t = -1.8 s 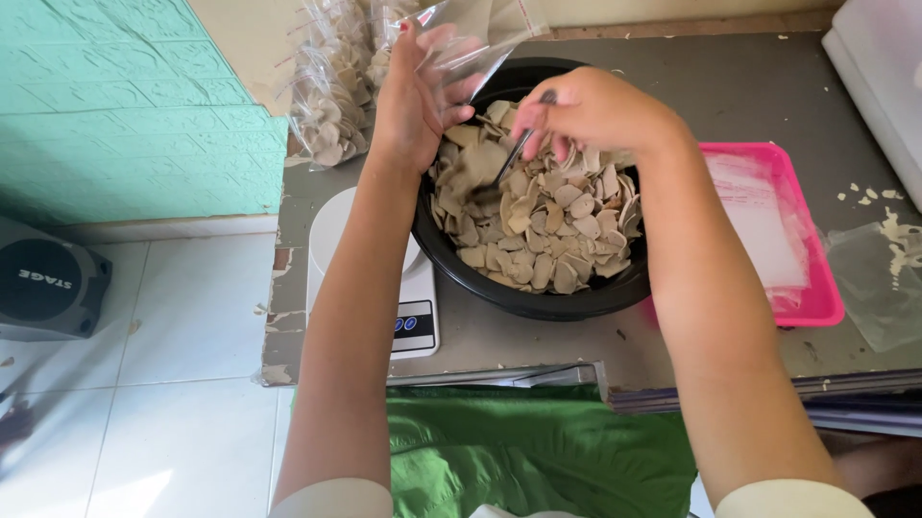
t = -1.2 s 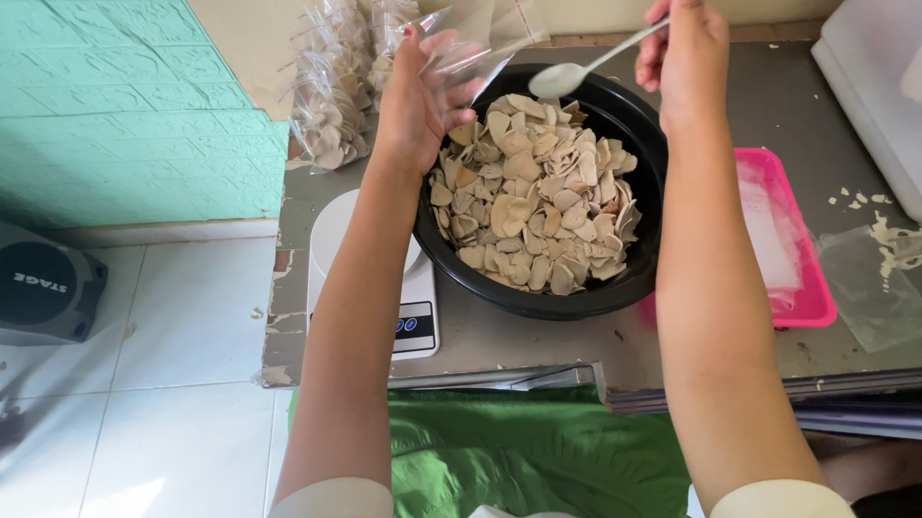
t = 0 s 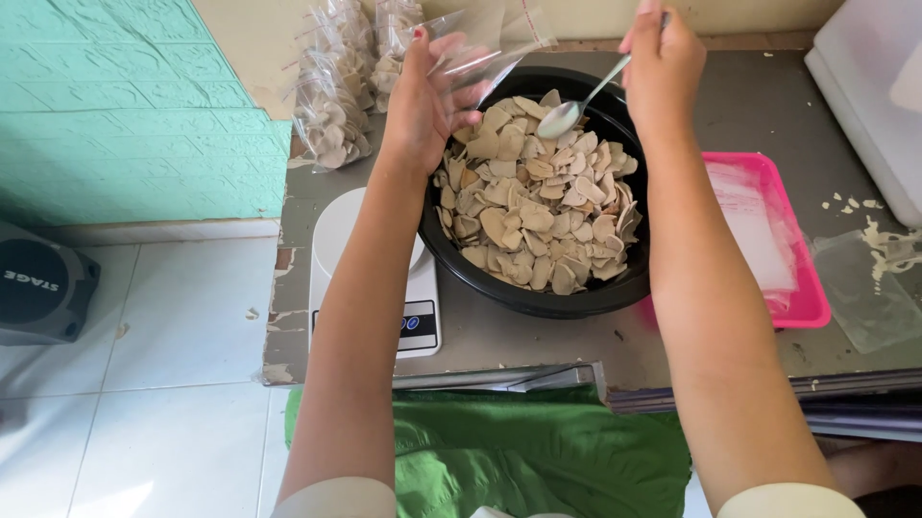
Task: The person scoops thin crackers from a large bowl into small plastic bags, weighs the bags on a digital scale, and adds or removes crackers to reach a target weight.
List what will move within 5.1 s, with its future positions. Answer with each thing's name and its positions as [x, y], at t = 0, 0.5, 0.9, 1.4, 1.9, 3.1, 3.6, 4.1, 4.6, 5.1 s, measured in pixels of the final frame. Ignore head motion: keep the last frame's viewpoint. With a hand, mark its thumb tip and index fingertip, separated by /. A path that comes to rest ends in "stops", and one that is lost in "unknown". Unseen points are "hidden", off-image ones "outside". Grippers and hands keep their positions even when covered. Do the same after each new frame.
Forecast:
small clear plastic bag: [480, 53] [482, 52] [481, 52] [477, 53] [487, 54] [511, 78] [471, 53] [479, 59] stops
metal spoon: [596, 89] [542, 120] [535, 124] [542, 120] [596, 74] [563, 46] [664, 7] [550, 79] [541, 104] [539, 122]
left hand: [419, 37]/[464, 40] [420, 37]/[465, 40] [420, 38]/[464, 39] [420, 35]/[463, 37] [426, 33]/[472, 41] [457, 45]/[502, 60] [407, 34]/[456, 32] [420, 35]/[468, 40] [424, 39]/[474, 44] [419, 39]/[467, 40]
right hand: [652, 7]/[628, 53] [560, 74]/[553, 106] [554, 81]/[546, 109] [575, 60]/[558, 96] outside/[637, 39] [632, 3]/[600, 28] outside [584, 26]/[568, 57] [571, 54]/[553, 89] [567, 74]/[553, 105]

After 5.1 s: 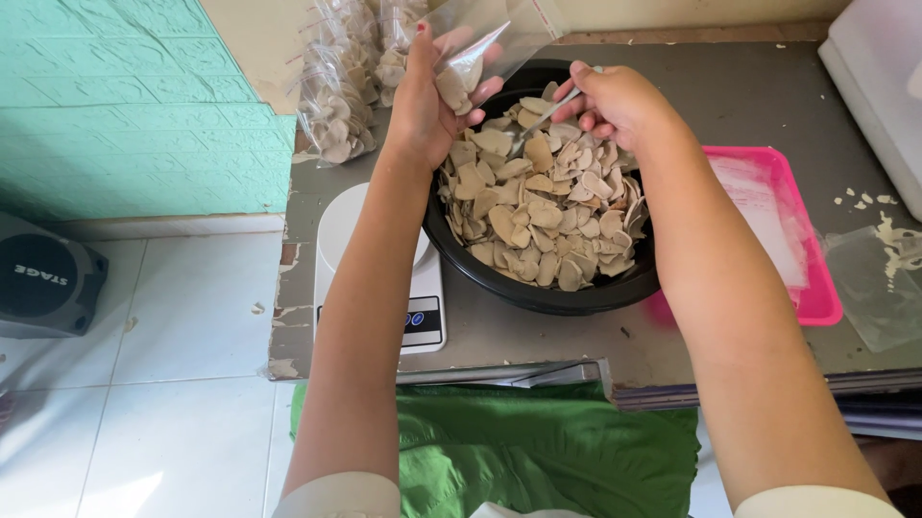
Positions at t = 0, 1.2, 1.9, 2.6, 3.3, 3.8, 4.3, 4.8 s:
small clear plastic bag: [483, 50] [494, 59] [461, 50] [475, 55] stops
metal spoon: [545, 117] [636, 32] [604, 51] [526, 128] [528, 122] [529, 134] stops
left hand: [423, 32]/[471, 33] [446, 31]/[488, 41] [408, 25]/[457, 22] [422, 32]/[469, 32] [420, 32]/[469, 30] [421, 32]/[466, 30] [421, 33]/[470, 29] [419, 31]/[462, 29]
right hand: [574, 67]/[559, 99] outside/[687, 12] [669, 7]/[645, 21] [528, 93]/[519, 126] [543, 82]/[532, 110] [539, 91]/[530, 123] [538, 94]/[529, 127] [543, 82]/[532, 118]

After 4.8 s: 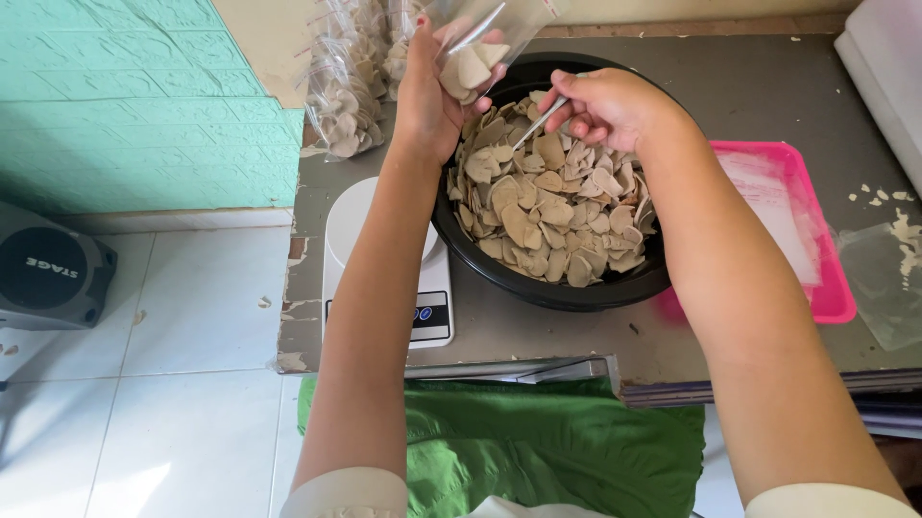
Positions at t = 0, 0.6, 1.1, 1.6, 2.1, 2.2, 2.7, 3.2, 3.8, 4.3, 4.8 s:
small clear plastic bag: [480, 42] [492, 48] [517, 65] [518, 64] [467, 42] [465, 44] [477, 42] stops
metal spoon: [532, 129] [628, 51] [662, 32] [590, 1] [558, 59] [548, 58] [550, 96] [557, 108] [546, 124] [530, 129] [531, 109]
left hand: [427, 24]/[470, 21] [434, 24]/[482, 28] [472, 32]/[511, 45] [459, 30]/[510, 40] [441, 25]/[476, 25] [434, 25]/[466, 19] [433, 21]/[474, 25] stops
right hand: [551, 76]/[540, 112] outside/[676, 15] outside/[718, 12] outside [590, 16]/[573, 43] [578, 32]/[563, 45] [560, 62]/[547, 91] [586, 58]/[570, 88] [563, 83]/[555, 112] [550, 92]/[538, 120] [567, 62]/[549, 91]

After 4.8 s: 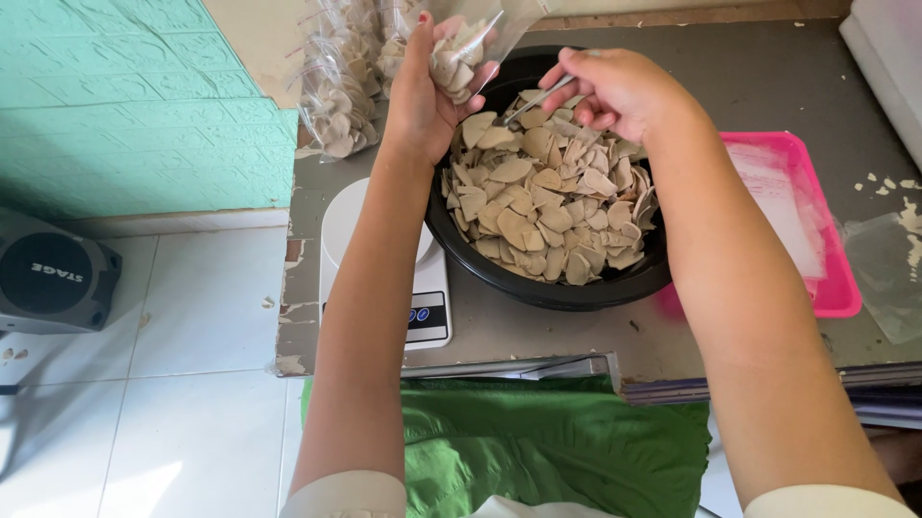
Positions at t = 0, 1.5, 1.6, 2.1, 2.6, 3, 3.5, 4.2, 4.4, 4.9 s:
small clear plastic bag: [468, 40] [437, 33] [438, 33] [452, 37] [456, 35] [462, 38] [461, 40] [471, 37] [485, 41] [494, 45]
metal spoon: [527, 105] outside [589, 36] [545, 95] [531, 131] [531, 131] [529, 144] [563, 93] [592, 62] [636, 15]
left hand: [426, 19]/[464, 21] [391, 16]/[442, 14] [406, 13]/[441, 15] [435, 21]/[452, 21] [440, 21]/[452, 23] [450, 26]/[459, 22] [457, 30]/[460, 26] [432, 23]/[467, 27] [444, 24]/[482, 29] [454, 26]/[491, 37]
right hand: [564, 56]/[545, 86] outside outside [557, 35]/[551, 70] [535, 74]/[533, 113] [537, 78]/[532, 115] [534, 91]/[532, 127] [590, 12]/[577, 55] outside/[624, 19] outside

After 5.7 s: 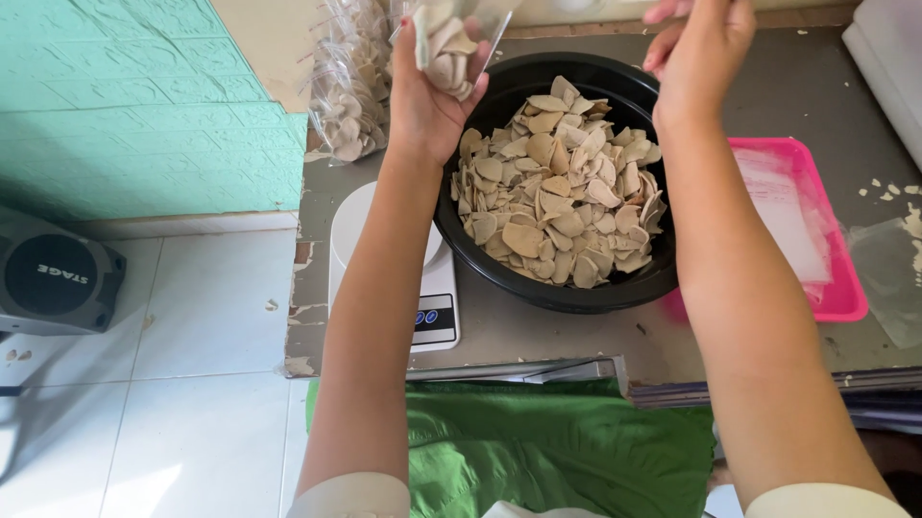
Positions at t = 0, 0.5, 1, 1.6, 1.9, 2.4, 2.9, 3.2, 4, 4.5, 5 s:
small clear plastic bag: [454, 43] [464, 43] [473, 44] [470, 44] [469, 43] [493, 48] [512, 62] [510, 58] [456, 35] [469, 43] [470, 42]
metal spoon: [588, 78] [556, 110] [531, 120] [540, 140] [549, 114] [622, 57] [626, 34] outside [609, 36] [545, 89] [542, 114]
left hand: [407, 25]/[458, 16] [447, 27]/[470, 30] [440, 20]/[478, 25] [436, 19]/[473, 23] [432, 23]/[467, 21] [455, 31]/[485, 33] [476, 38]/[511, 50] [466, 35]/[493, 40] [440, 27]/[458, 25] [448, 28]/[473, 31] [447, 28]/[474, 30]
right hand: outside [584, 37]/[575, 70] [548, 69]/[540, 100] [551, 86]/[547, 119] [578, 45]/[566, 85] outside/[665, 12] outside/[682, 7] outside outside [557, 53]/[549, 77] [554, 68]/[544, 104]

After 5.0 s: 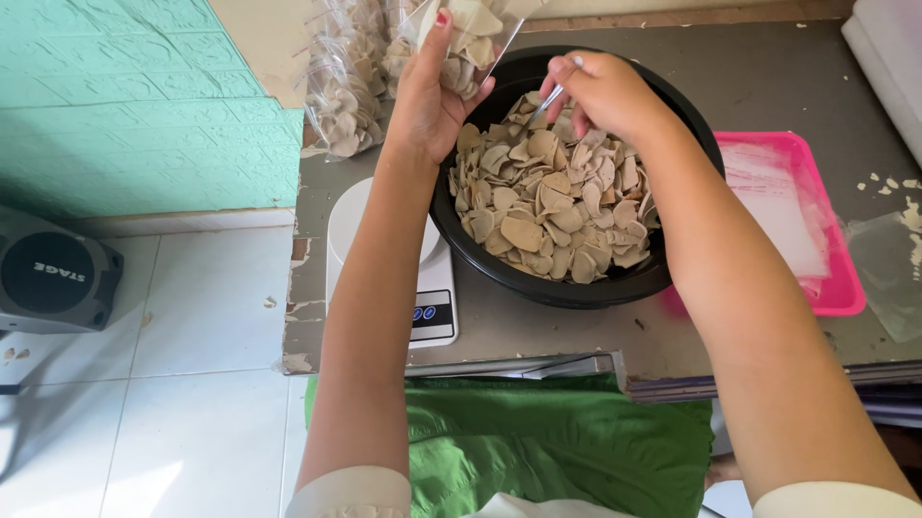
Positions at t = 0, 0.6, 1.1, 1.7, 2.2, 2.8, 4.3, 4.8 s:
metal spoon: [542, 108] [533, 123] [532, 123] [537, 137] [563, 102] [570, 99] [547, 89] [522, 134]
right hand: [554, 61]/[543, 98] [551, 64]/[544, 101] [552, 65]/[543, 102] [551, 74]/[545, 113] [589, 21]/[576, 67] [608, 14]/[590, 62] [572, 29]/[559, 67] [530, 80]/[529, 118]

